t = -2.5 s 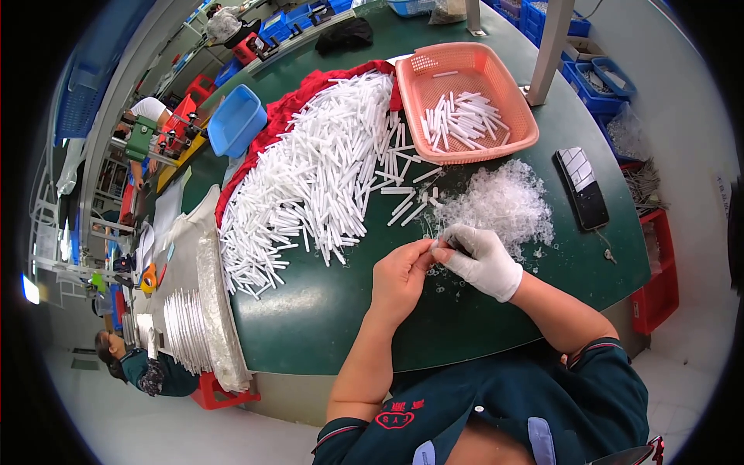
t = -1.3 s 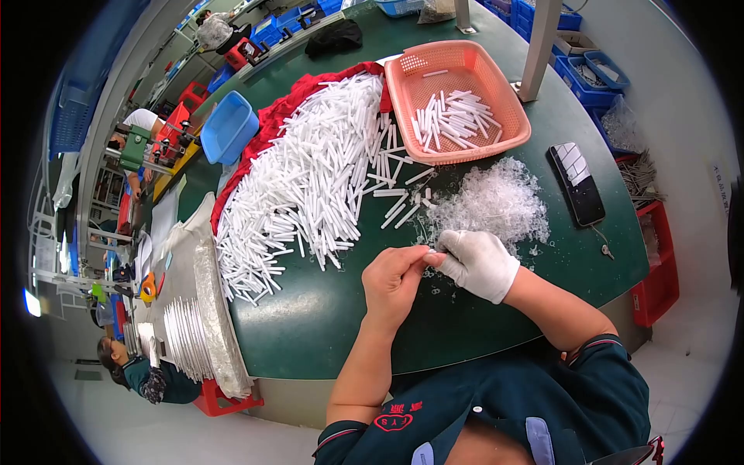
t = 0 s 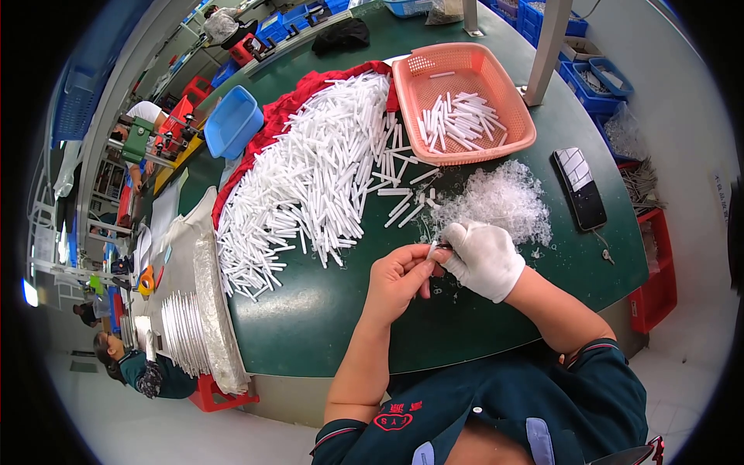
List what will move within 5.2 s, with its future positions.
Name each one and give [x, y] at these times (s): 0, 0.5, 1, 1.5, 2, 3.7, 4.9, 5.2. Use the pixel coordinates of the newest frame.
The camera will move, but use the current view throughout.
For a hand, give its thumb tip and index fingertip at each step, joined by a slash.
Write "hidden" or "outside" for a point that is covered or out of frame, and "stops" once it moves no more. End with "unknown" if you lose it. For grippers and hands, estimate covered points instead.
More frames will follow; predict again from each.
red-handled trimming knife: [448, 246] [467, 241] [488, 234] [511, 227] [481, 229] [473, 224] [473, 258] [488, 248]
small white tube: [432, 249] [434, 253] [436, 251] [420, 239] [422, 238] hidden hidden hidden
small white tube: [412, 215] [412, 215] [412, 215] [412, 215] [412, 215] [408, 237] [438, 250] [450, 241]
left hand: [430, 262]/[438, 249] [432, 260]/[435, 248] [429, 255]/[428, 248] [420, 250]/[419, 245] [419, 248]/[430, 246] [405, 246]/[405, 232] [435, 267]/[439, 248] [437, 271]/[442, 259]
right hand: [436, 253]/[456, 244] [440, 253]/[458, 255] [449, 243]/[459, 265] [510, 187]/[509, 218] [465, 235]/[465, 223] [451, 230]/[455, 227] [440, 246]/[439, 239] [460, 215]/[463, 215]

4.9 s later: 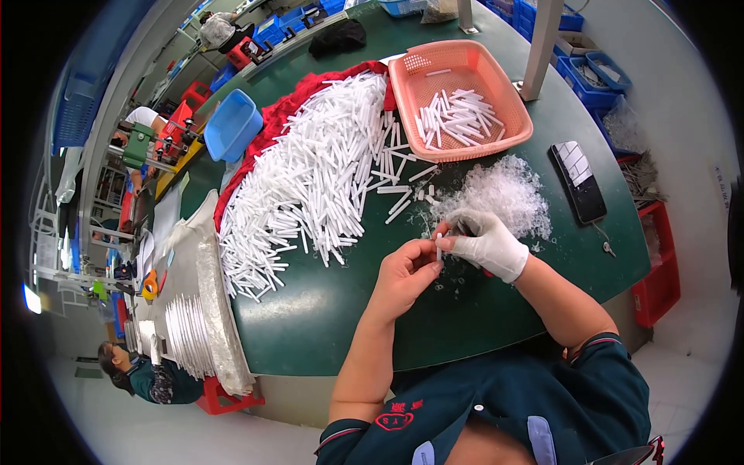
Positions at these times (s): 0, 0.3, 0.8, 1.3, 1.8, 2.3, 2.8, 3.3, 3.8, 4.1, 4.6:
red-handled trimming knife: [474, 253] [489, 243] [484, 253] [490, 215] [458, 229] [451, 233] [448, 237] hidden hidden hidden [447, 240]
small white tube: [439, 246] [451, 237] [437, 236] hidden hidden hidden hidden hidden hidden hidden hidden
small white tube: [398, 212] [398, 212] [398, 212] [402, 211] [410, 232] [422, 239] [433, 248] [434, 251] [425, 242] [421, 241] [401, 242]
left hand: [437, 263]/[440, 244] [439, 267]/[444, 256] [428, 252]/[433, 247] [399, 226]/[398, 215] [407, 249]/[406, 235] [428, 258]/[428, 237] [434, 270]/[439, 244] [434, 273]/[439, 247] [425, 258]/[425, 238] [425, 259]/[425, 233] [405, 246]/[395, 232]
right hand: [441, 242]/[441, 236] [461, 211]/[464, 211] [451, 220]/[458, 222] [471, 155]/[462, 165] [446, 233]/[450, 230] [445, 238]/[447, 225] [441, 248]/[450, 232] [442, 247]/[458, 238] [440, 271]/[454, 266] [441, 256]/[455, 252] [440, 245]/[446, 243]

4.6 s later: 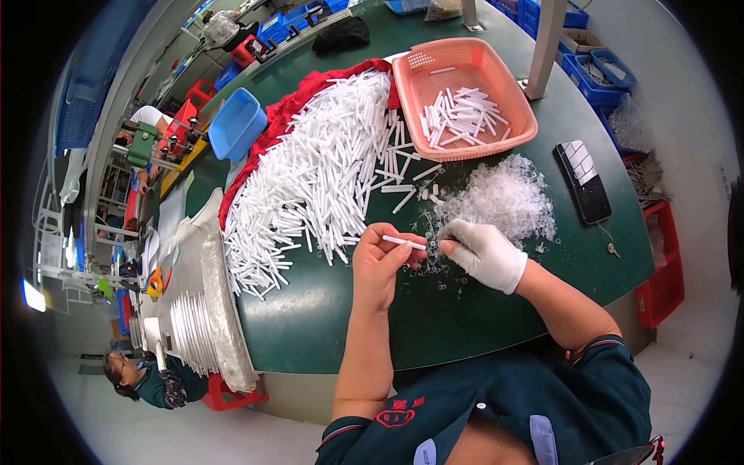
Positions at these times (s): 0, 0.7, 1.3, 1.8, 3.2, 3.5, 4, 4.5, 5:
red-handled trimming knife: [450, 239] [480, 267] [486, 256] [463, 238] [486, 256] [499, 251] [470, 237] [494, 247] [473, 234]
small white tube: [403, 242] [424, 236] [445, 151] [458, 88] stops
small white tube: [405, 201] [405, 201] [409, 218] [420, 235] [434, 243] [429, 237] [445, 236] [434, 237] [446, 236]
left hand: [408, 245]/[398, 232] [410, 233]/[403, 221] [403, 235]/[403, 225] [418, 248]/[418, 231] [429, 252]/[432, 238] [424, 250]/[425, 230] [442, 254]/[441, 223] [429, 252]/[432, 216] [445, 252]/[435, 220]
right hand: [443, 245]/[450, 243] [445, 233]/[448, 239] [457, 212]/[458, 218] [445, 248]/[452, 242] [458, 231]/[460, 232] [469, 211]/[472, 215] [445, 243]/[446, 242] [468, 211]/[468, 215] [449, 239]/[451, 235]

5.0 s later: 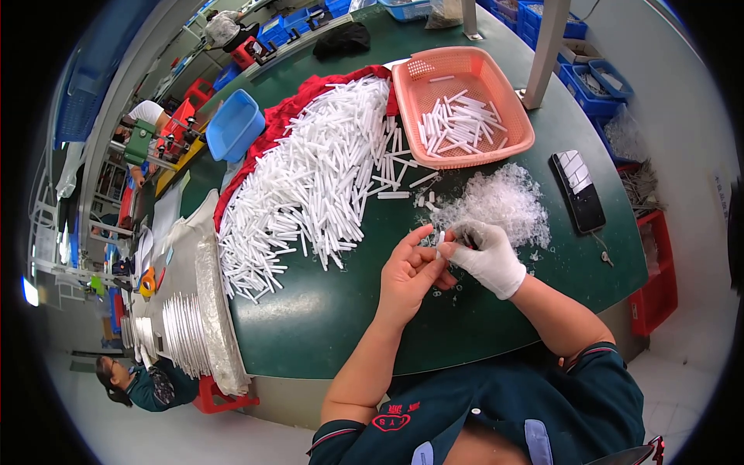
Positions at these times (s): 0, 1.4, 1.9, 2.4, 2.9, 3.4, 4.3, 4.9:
red-handled trimming knife: [467, 242] [444, 248] [445, 250] [448, 247] [452, 245] [456, 243] hidden hidden
left hand: [440, 259]/[431, 228] [434, 262]/[436, 249] [436, 264]/[439, 252] [433, 267]/[440, 251] [425, 256]/[422, 237] [429, 259]/[432, 244] stops
right hand: [444, 246]/[446, 243] [444, 257]/[449, 245] [443, 260]/[455, 249] [444, 258]/[459, 258] [461, 233]/[466, 241] [444, 251]/[460, 244] [441, 253]/[462, 250] [443, 262]/[459, 256]

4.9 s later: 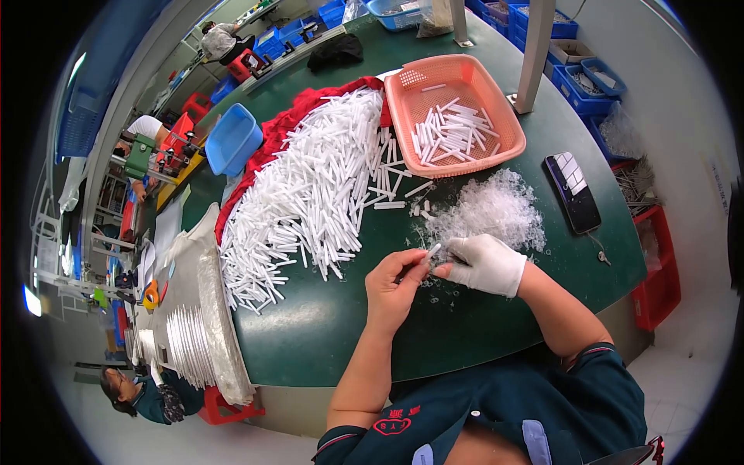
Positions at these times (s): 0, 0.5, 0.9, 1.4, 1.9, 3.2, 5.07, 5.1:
red-handled trimming knife: hidden [491, 265] [477, 235] [456, 204] [442, 248] [449, 254] [482, 268] [481, 268]
small white tube: [389, 203] [389, 203] [389, 203] [388, 214] [415, 250] [430, 256] [424, 244] [424, 244]
small white tube: [389, 207] [389, 207] [389, 207] [385, 218] [405, 264] stops
left hand: [423, 266]/[424, 255] [413, 254]/[414, 246] [393, 242]/[391, 235] [379, 239]/[376, 233] [401, 246]/[396, 231] [423, 265]/[425, 255] [402, 256]/[397, 235] [403, 258]/[399, 236]
right hand: [439, 269]/[455, 262] [457, 231]/[461, 240] [426, 208]/[431, 205] [411, 218]/[415, 217] [434, 256]/[438, 246] [429, 264]/[445, 251] [446, 228]/[448, 239] [445, 228]/[447, 240]

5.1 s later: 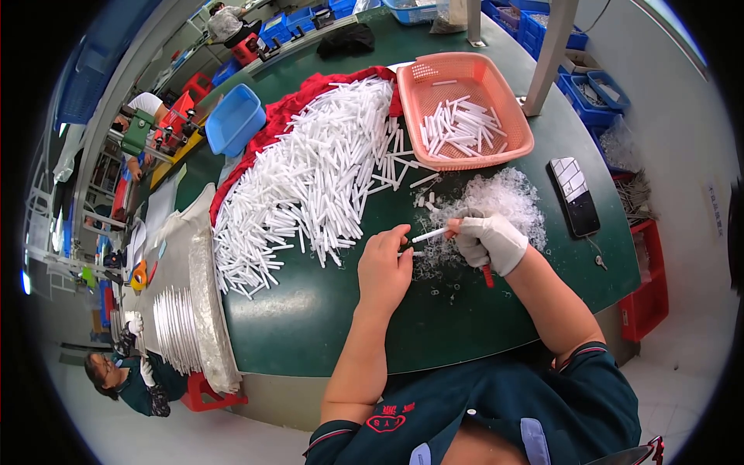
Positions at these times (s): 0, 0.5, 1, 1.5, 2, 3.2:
red-handled trimming knife: [485, 263] [488, 241] [453, 239] [447, 250] stops
small white tube: [430, 235] [445, 184] hidden hidden hidden hidden
small white tube: [410, 253] [413, 249] [415, 244] [430, 250] [430, 251] [437, 251]
left hand: [406, 248]/[403, 226] [407, 258]/[412, 236] [414, 250]/[416, 238] [424, 260]/[427, 246] [423, 260]/[428, 247] [428, 259]/[433, 248]
right hand: [452, 221]/[453, 233] [470, 181]/[465, 196] [440, 238]/[442, 238] [431, 260]/[448, 251] stops

